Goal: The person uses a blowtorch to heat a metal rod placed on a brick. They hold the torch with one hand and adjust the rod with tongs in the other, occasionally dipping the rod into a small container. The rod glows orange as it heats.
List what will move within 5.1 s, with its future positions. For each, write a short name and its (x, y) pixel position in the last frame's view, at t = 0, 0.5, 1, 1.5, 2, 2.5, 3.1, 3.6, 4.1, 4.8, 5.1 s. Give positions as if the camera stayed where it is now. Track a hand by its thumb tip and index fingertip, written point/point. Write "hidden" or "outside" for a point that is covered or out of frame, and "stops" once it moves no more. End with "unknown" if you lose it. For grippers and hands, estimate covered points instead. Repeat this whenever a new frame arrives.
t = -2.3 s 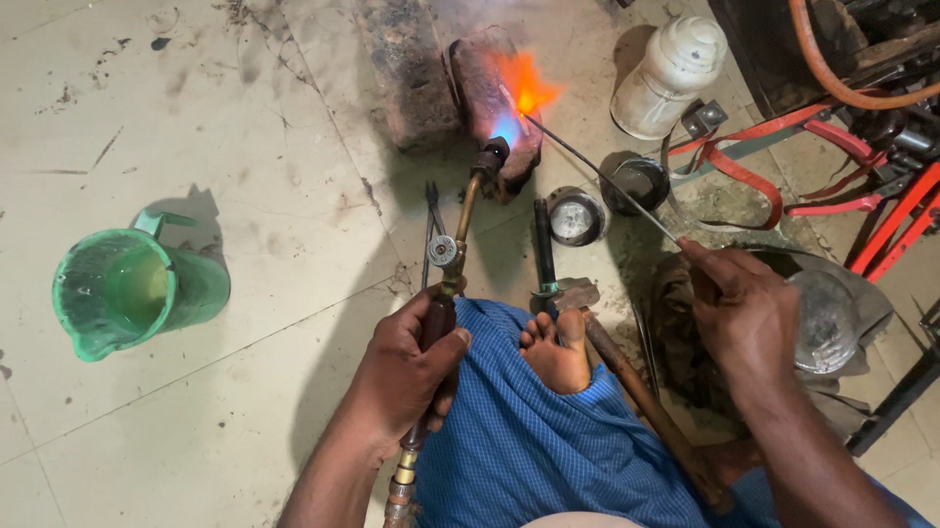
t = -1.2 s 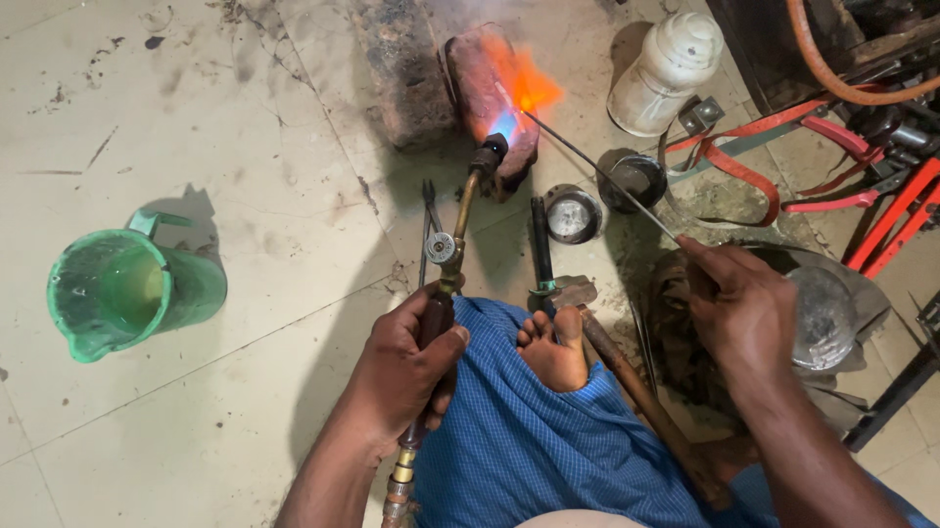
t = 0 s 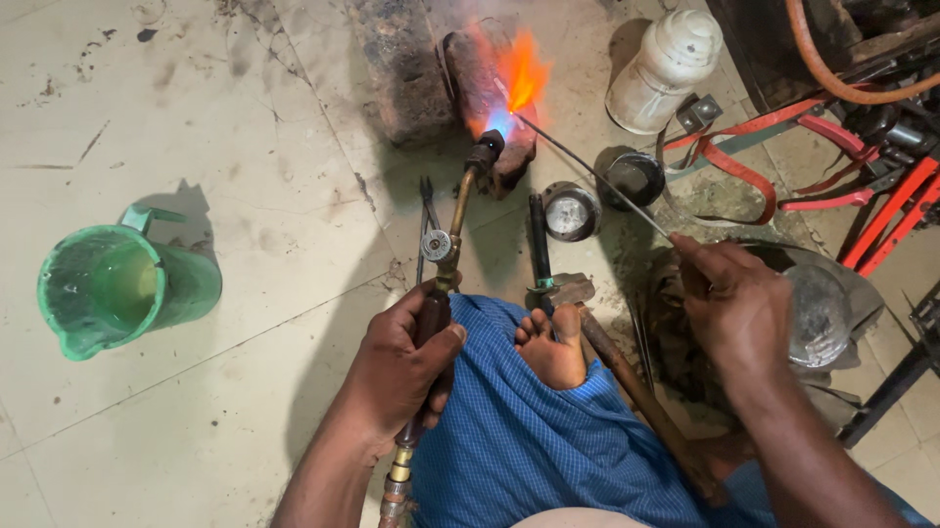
long thin metal rod: (596, 175) (595, 172) (610, 161) (610, 166) (610, 165) (611, 169) (607, 171) (618, 165) (609, 169) (593, 163) (591, 159)
left hand: (461, 328)/(460, 289) (459, 327)/(462, 294) (459, 334)/(460, 288) (470, 329)/(473, 304) (469, 326)/(471, 296) (470, 325)/(469, 289) (470, 328)/(465, 284) (466, 328)/(463, 281) (464, 329)/(461, 286) stops
right hand: (684, 264)/(678, 234) (684, 258)/(672, 229) (704, 249)/(696, 226) (706, 255)/(697, 226) (705, 260)/(695, 224) (701, 272)/(695, 228) (702, 263)/(693, 230) (707, 256)/(700, 228) (704, 257)/(691, 226) (685, 240)/(674, 221) (688, 235)/(676, 216)

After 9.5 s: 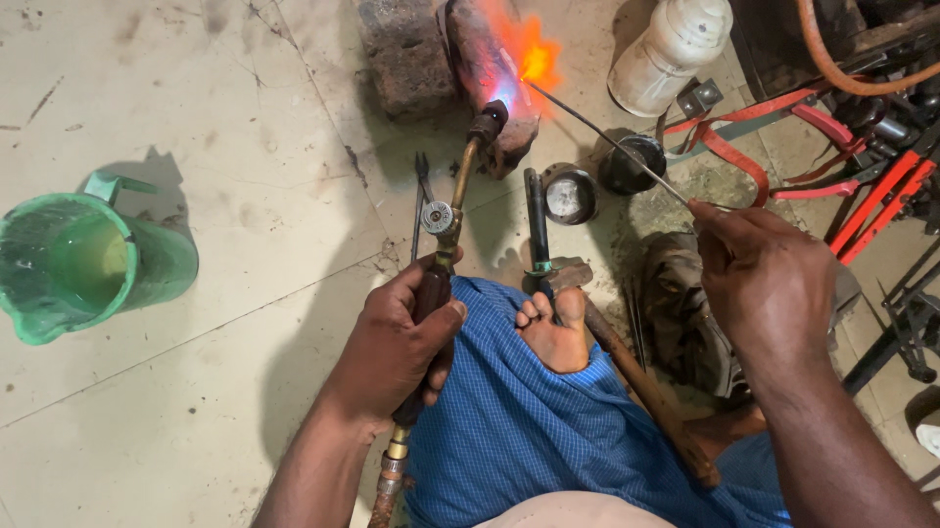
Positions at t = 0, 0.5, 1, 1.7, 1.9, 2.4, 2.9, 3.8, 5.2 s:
left hand: (465, 306)/(462, 257) (463, 303)/(462, 257) (463, 303)/(462, 256) (468, 301)/(470, 275) (471, 302)/(472, 271) (469, 302)/(467, 255) stops

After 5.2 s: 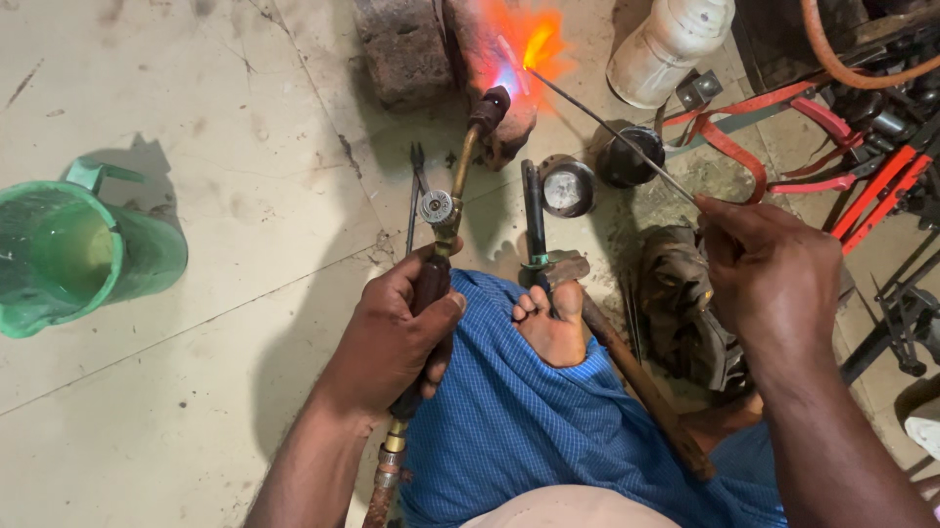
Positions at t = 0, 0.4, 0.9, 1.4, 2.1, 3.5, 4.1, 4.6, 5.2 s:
left hand: (466, 296)/(464, 249) (465, 297)/(467, 255) (468, 296)/(471, 260) (467, 296)/(469, 269) (464, 297)/(463, 252) (468, 297)/(471, 264) (466, 298)/(466, 249) stops

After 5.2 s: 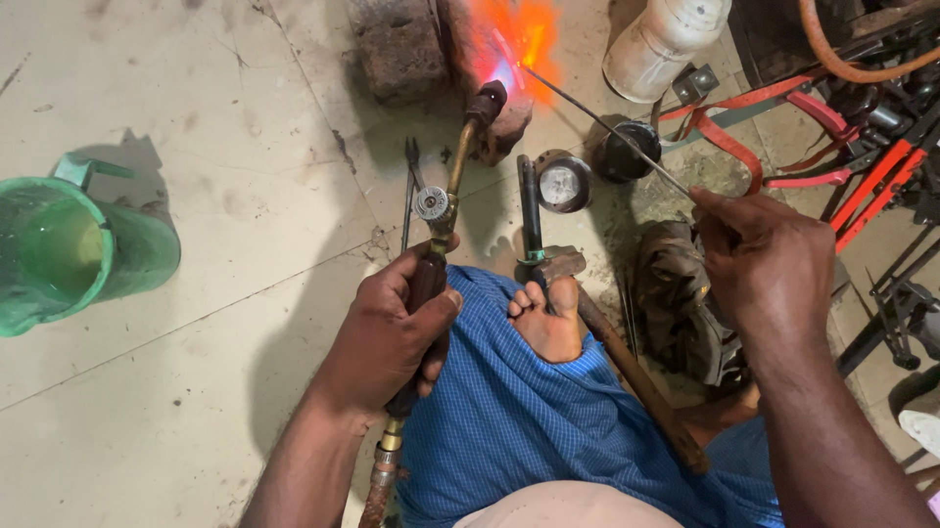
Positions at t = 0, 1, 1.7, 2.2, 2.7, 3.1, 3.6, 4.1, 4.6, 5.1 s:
brass blowtorch with dark handle: (439, 233) (440, 233) (439, 234) (437, 234) (388, 225) (395, 230) (403, 234) (402, 237) (386, 239) (439, 241)
long thin metal rod: (609, 128) (609, 125) (610, 125) (609, 124) (617, 120) (605, 131) (600, 132) (605, 131) (601, 148) (606, 126)
left hand: (461, 293)/(462, 250) (461, 293)/(462, 250) (462, 293)/(462, 244) (458, 293)/(460, 246) (417, 286)/(416, 228) (420, 292)/(425, 238) (426, 294)/(429, 239) (428, 298)/(434, 243) (411, 308)/(413, 245) (457, 298)/(468, 271)
right hand: (706, 216)/(699, 192) (705, 215)/(700, 189) (704, 214)/(699, 190) (703, 216)/(700, 189) (712, 220)/(713, 190) (698, 224)/(696, 197) (691, 225)/(685, 195) (693, 239)/(689, 219) (673, 269)/(672, 245) (707, 229)/(705, 199)

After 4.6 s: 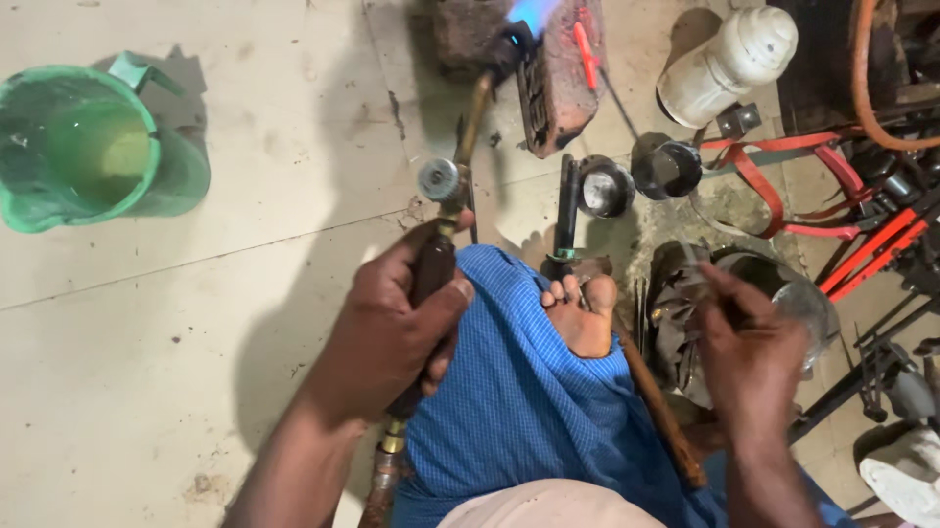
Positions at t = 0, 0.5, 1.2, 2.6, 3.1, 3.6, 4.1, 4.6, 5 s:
brass blowtorch with dark handle: (448, 216) (495, 228) (493, 223) (480, 215) (478, 214) (459, 207) (429, 199) (434, 222) (480, 251)
long thin metal rod: (651, 164) (659, 144) (660, 138) (662, 142) (661, 142) (667, 172) (619, 226) (578, 209) (568, 244)
left hand: (468, 291)/(470, 227) (509, 288)/(514, 262) (507, 279)/(511, 239) (497, 273)/(502, 231) (495, 273)/(496, 227) (476, 273)/(481, 220) (458, 285)/(457, 200) (462, 301)/(457, 229) (497, 313)/(487, 258)
right hand: (701, 293)/(703, 270) (740, 260)/(744, 231) (736, 248)/(741, 223) (741, 252)/(743, 215) (743, 251)/(743, 219) (740, 289)/(741, 271) (666, 356)/(660, 331) (588, 324)/(587, 283) (556, 340)/(573, 269)

